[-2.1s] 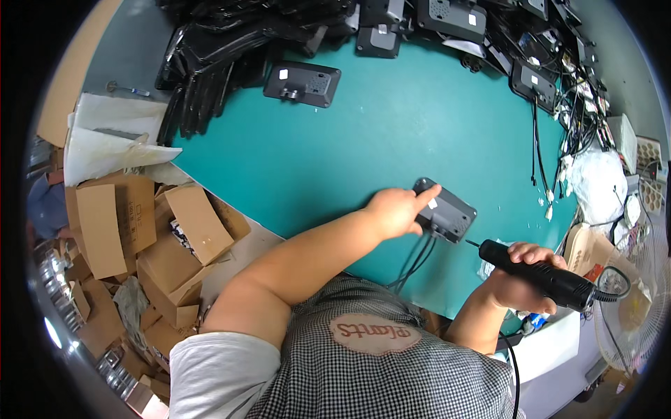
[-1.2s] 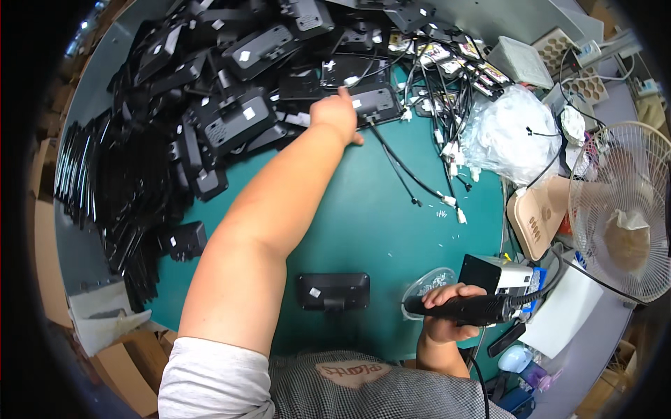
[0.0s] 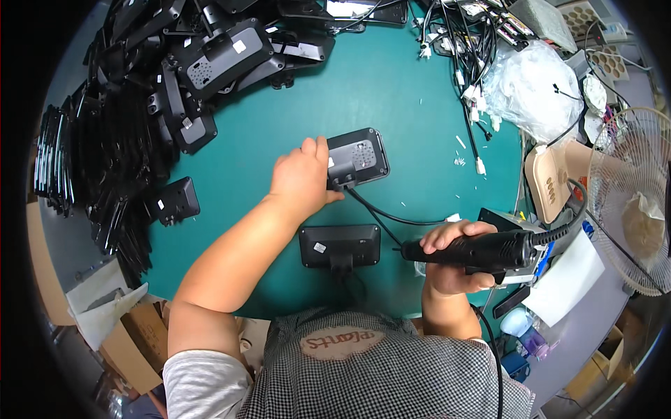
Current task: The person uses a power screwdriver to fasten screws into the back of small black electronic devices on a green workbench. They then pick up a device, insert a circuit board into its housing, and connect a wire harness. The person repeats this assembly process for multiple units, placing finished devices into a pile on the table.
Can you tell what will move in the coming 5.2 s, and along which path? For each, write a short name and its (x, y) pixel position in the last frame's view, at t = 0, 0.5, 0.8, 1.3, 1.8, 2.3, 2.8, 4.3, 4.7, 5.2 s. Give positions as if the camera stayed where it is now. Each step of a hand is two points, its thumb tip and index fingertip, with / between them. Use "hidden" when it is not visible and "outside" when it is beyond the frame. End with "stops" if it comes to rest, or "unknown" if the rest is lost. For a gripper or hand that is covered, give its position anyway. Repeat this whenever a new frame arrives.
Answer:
black corded power screwdriver: (470, 250) (408, 204) (403, 206) (399, 206) (400, 204) (387, 220) (390, 207) (397, 201) (388, 201) (389, 210)
left hand: (337, 200)/(318, 139) (347, 194)/(354, 153) (351, 192)/(360, 162) (352, 199)/(365, 169) (352, 197)/(361, 167) (346, 202)/(359, 158) (344, 196)/(345, 145) (344, 190)/(329, 156) (352, 190)/(329, 155) (354, 192)/(332, 149)
right hand: (489, 292)/(468, 224) (431, 183)/(402, 179) (422, 185)/(396, 191) (418, 184)/(394, 191) (420, 183)/(394, 177) (391, 199)/(378, 202) (400, 179)/(370, 195) (412, 166)/(375, 181) (403, 173)/(368, 186) (407, 186)/(369, 197)

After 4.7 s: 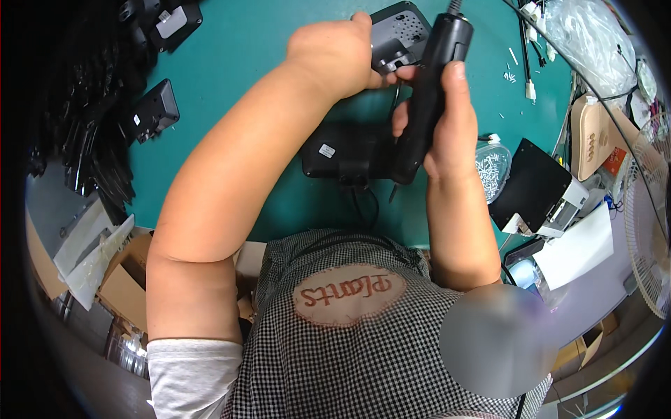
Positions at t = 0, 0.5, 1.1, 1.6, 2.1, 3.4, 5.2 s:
black corded power screwdriver: (431, 97) (431, 109) (500, 114) (582, 154) (579, 165) (570, 140) (601, 121)
black electronic device with cables: (380, 43) (380, 48) (386, 48) (384, 62) (377, 51) (377, 51) (379, 59)
left hand: (377, 82)/(349, 38) (378, 86)/(354, 31) (381, 90)/(352, 25) (367, 106)/(364, 33) (316, 29)/(398, 46) (408, 96)/(408, 115) (395, 83)/(396, 58)
right hand: (459, 62)/(402, 75) (462, 80)/(402, 90) (535, 101)/(483, 86) (623, 218)/(598, 111) (621, 269)/(647, 144) (624, 230)/(624, 107) (637, 208)/(621, 94)

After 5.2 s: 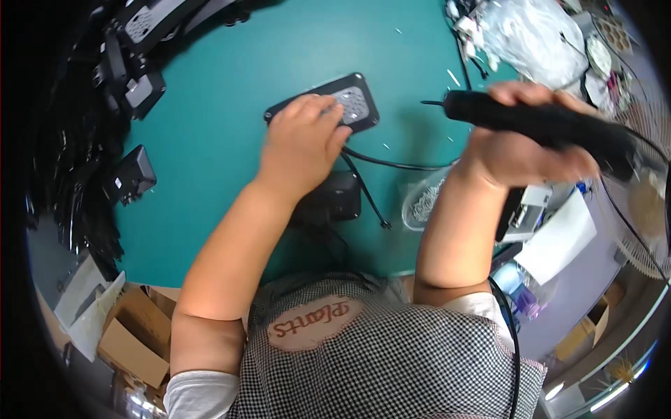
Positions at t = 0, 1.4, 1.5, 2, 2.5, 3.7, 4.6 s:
black corded power screwdriver: (537, 127) (555, 257) (551, 256) (536, 241) (529, 225) (452, 149) (467, 165)
black electronic device with cables: (323, 111) (323, 115) (323, 115) (323, 115) (323, 115) (319, 117) (306, 122)
left hand: (340, 131)/(338, 108) (441, 200)/(444, 199) (429, 195)/(434, 198) (398, 193)/(404, 200) (386, 187)/(394, 193) (304, 120)/(308, 109) (289, 147)/(306, 139)
right hand: (589, 200)/(558, 90) (581, 311)/(599, 250) (580, 311)/(600, 246) (578, 305)/(587, 228) (579, 289)/(588, 203) (460, 210)/(457, 107) (565, 243)/(527, 114)

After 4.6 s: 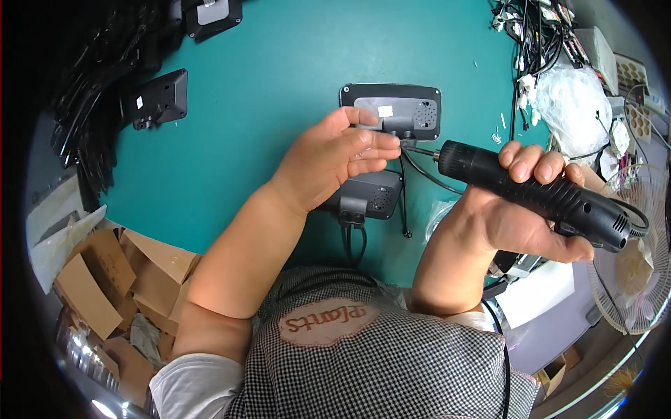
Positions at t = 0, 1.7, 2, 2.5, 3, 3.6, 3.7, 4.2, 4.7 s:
black corded power screwdriver: (533, 193) (442, 81) (414, 86) (481, 104) (470, 152) (486, 151) (489, 153) (487, 161) (430, 159)
black electronic device with cables: (390, 111) (379, 108) (375, 112) (383, 112) (383, 112) (383, 112) (383, 112) (383, 112) (389, 113)
left hand: (368, 128)/(381, 127) (355, 133)/(357, 106) (357, 140)/(359, 111) (327, 109)/(354, 114) (297, 110)/(370, 118) (335, 129)/(349, 144) (338, 128)/(351, 148) (349, 128)/(370, 137) (339, 125)/(361, 106)
right hand: (583, 267)/(589, 168) (498, 146)/(448, 35) (433, 159)/(409, 38) (552, 182)/(502, 57) (561, 229)/(516, 93) (564, 221)/(532, 105) (568, 225)/(538, 107) (567, 232)/(537, 110) (452, 234)/(439, 116)

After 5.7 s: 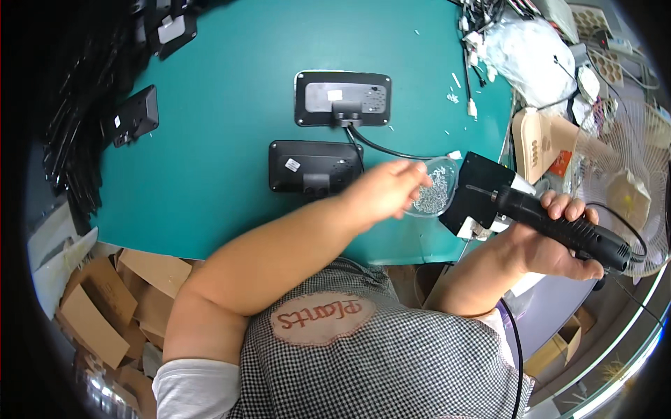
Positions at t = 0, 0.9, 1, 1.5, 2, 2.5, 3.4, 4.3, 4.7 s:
black corded power screwdriver: (562, 227) (546, 252) (547, 257) (551, 252) (546, 229) (537, 230) hidden hidden hidden
black electronic device with cables: (316, 167) (316, 167) (316, 167) (316, 167) (316, 167) (332, 172) (172, 324) (248, 382) hidden
black electronic device with cables: (343, 98) (343, 100) (338, 116) (306, 158) (312, 163) (313, 144) (187, 336) (252, 399) (238, 391)
left hand: (420, 169)/(426, 185) (329, 129)/(344, 71) (315, 149)/(331, 84) (283, 192)/(314, 134) (291, 224)/(310, 153) (348, 197)/(337, 200) (189, 339)/(194, 332) (252, 402)/(256, 396) (252, 398)/(258, 398)
right hand: (594, 285)/(595, 211) (575, 298)/(574, 238) (574, 304)/(576, 245) (580, 297)/(575, 238) (582, 268)/(568, 211) (577, 267)/(559, 209) (172, 14)/(216, 8) unknown

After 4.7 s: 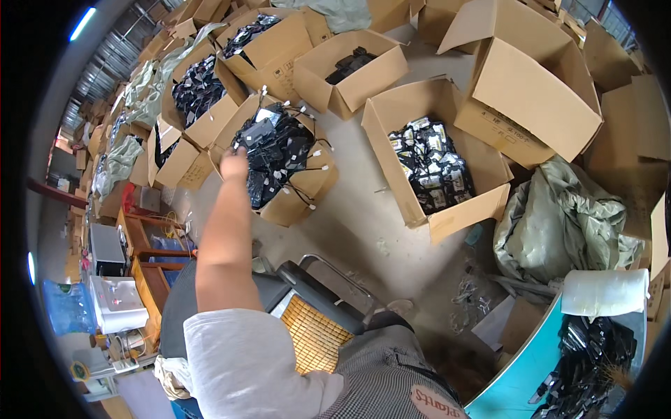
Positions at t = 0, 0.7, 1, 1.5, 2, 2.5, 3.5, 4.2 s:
left hand: (232, 149)/(223, 153) (490, 377)/(494, 374) outside unknown
right hand: (578, 401)/(570, 397) outside outside outside outside outside outside outside

